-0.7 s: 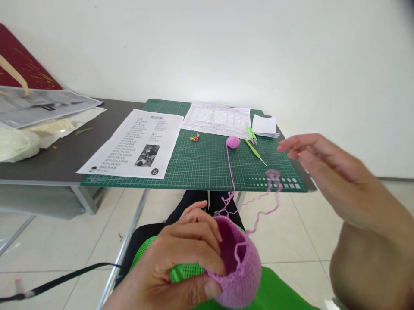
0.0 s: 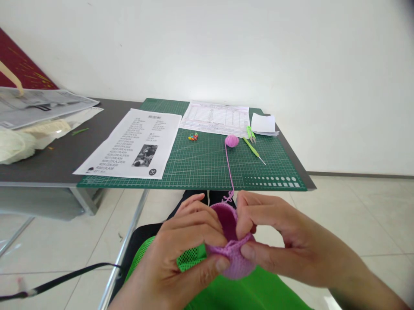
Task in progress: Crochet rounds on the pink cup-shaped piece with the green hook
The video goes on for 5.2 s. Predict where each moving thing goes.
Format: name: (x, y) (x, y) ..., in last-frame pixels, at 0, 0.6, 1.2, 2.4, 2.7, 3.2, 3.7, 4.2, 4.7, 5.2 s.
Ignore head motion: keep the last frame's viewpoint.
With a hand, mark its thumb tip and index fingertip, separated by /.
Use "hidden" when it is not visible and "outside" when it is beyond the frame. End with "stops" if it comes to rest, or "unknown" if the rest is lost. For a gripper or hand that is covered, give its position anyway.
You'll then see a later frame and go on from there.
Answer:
pink cup-shaped crochet piece: (232, 247) (231, 250) (232, 267) (244, 262) (239, 253) (238, 265) (243, 269) (244, 275) (254, 268) (254, 266)
left hand: (233, 260)/(225, 268) (235, 265)/(233, 282) (233, 292)/(219, 296) (223, 269)/(223, 253) (244, 270)/(229, 271) (245, 284)/(241, 286) (230, 291)/(220, 293) (221, 280)/(213, 284) (252, 294)/(243, 259) (252, 298)/(226, 285)
right hand: (240, 253)/(250, 253) (239, 259)/(250, 262) (327, 129)/(323, 140) (254, 243)/(265, 251) (239, 233)/(250, 244) (254, 228)/(264, 255) (341, 128)/(340, 149) (266, 272)/(268, 278) (263, 253)/(282, 266) (277, 265)/(292, 266)

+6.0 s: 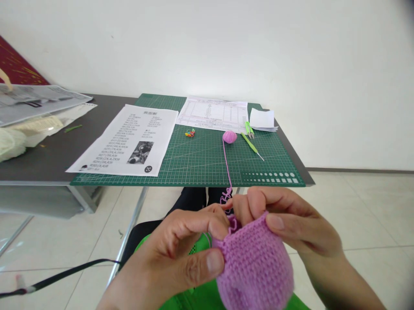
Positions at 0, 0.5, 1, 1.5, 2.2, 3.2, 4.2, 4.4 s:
pink cup-shaped crochet piece: (254, 263) (258, 259) (256, 263) (265, 256) (266, 253) (267, 257) (262, 259) (261, 259)
left hand: (223, 268)/(232, 274) (239, 270)/(237, 261) (245, 274)/(241, 278) (250, 283)/(246, 283) (250, 285)/(256, 267) (229, 243)/(234, 259) (239, 232)/(244, 249) (238, 232)/(244, 250)
right hand: (270, 220)/(272, 237) (269, 227)/(272, 238) (268, 263)/(254, 255) (304, 267)/(292, 264) (289, 217)/(264, 223) (301, 250)/(300, 259) (271, 241)/(280, 259) (265, 244)/(275, 255)

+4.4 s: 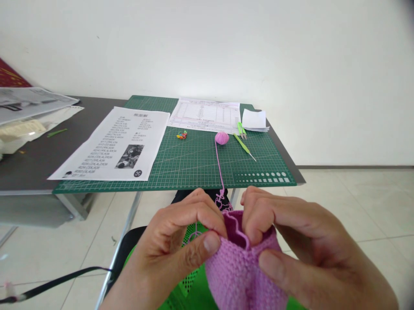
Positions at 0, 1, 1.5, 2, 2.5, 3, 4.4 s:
pink cup-shaped crochet piece: (245, 267) (243, 263) (242, 258) (237, 254) (237, 238) (240, 233) (204, 214)
green-handled crochet hook: (245, 146) (245, 146) (245, 146) (245, 146) (245, 146) (245, 146) (265, 150)
left hand: (222, 239)/(229, 257) (222, 230)/(223, 248) (225, 234)/(228, 252) (220, 232)/(223, 253) (229, 238)/(235, 253) (234, 234)/(234, 248) (194, 210)/(195, 223)
right hand: (250, 249)/(258, 262) (250, 261)/(256, 257) (245, 270)/(250, 265) (248, 251)/(264, 264) (244, 242)/(254, 257) (243, 229)/(257, 252) (245, 148)/(244, 145)

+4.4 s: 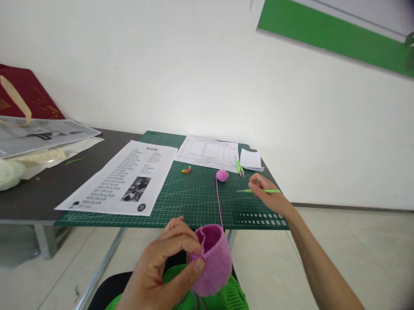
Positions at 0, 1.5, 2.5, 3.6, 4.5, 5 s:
pink cup-shaped crochet piece: (211, 259) (217, 309) (222, 301) outside outside (228, 296)
green-handled crochet hook: (264, 191) (253, 293) (259, 302) (273, 290) (270, 299) (264, 301)
left hand: (202, 254)/(202, 268) outside outside (216, 278)/(222, 289) outside (245, 301)/(243, 298)
right hand: (246, 188)/(245, 183) (224, 299)/(234, 309) (240, 302)/outside (252, 277)/(254, 298) (239, 288)/outside (240, 278)/outside

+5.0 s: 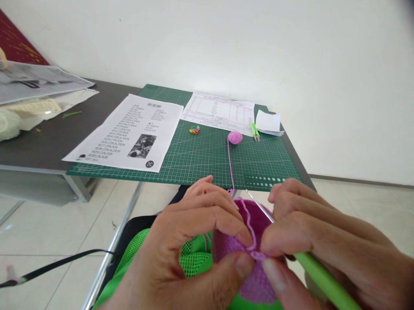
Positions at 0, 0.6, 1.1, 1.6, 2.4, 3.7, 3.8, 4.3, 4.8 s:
pink cup-shaped crochet piece: (248, 251) (256, 247) (257, 249) (258, 251) (259, 259) (259, 269) (259, 267) (253, 254) (252, 263)
green-handled crochet hook: (314, 270) (319, 290) (324, 297) (325, 309) outside outside outside (314, 276) (310, 273)
left hand: (272, 259)/(265, 253) (256, 263)/(252, 273) (255, 264)/(253, 272) (260, 279)/(254, 289) (265, 289)/(257, 298) (269, 298)/(256, 296) (267, 293)/(255, 296) (260, 269)/(255, 279) (246, 250)/(248, 250)
right hand: (263, 235)/(275, 271) outside unknown

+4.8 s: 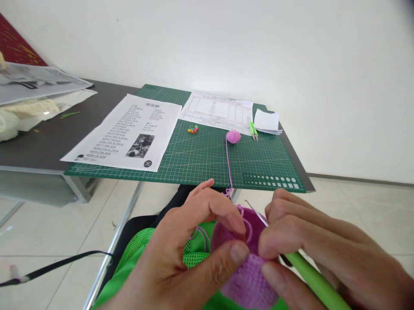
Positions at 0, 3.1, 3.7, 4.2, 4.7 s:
pink cup-shaped crochet piece: (246, 260) (249, 243) (237, 256) (240, 276) (243, 282)
green-handled crochet hook: (303, 269) (281, 283) (268, 277) (272, 283) hidden
left hand: (241, 247)/(243, 247) (251, 253)/(258, 277) (253, 270)/(255, 282) (259, 288)/(252, 294) (255, 278)/(249, 279)
right hand: (264, 242)/(271, 277) (246, 306)/(285, 307) unknown

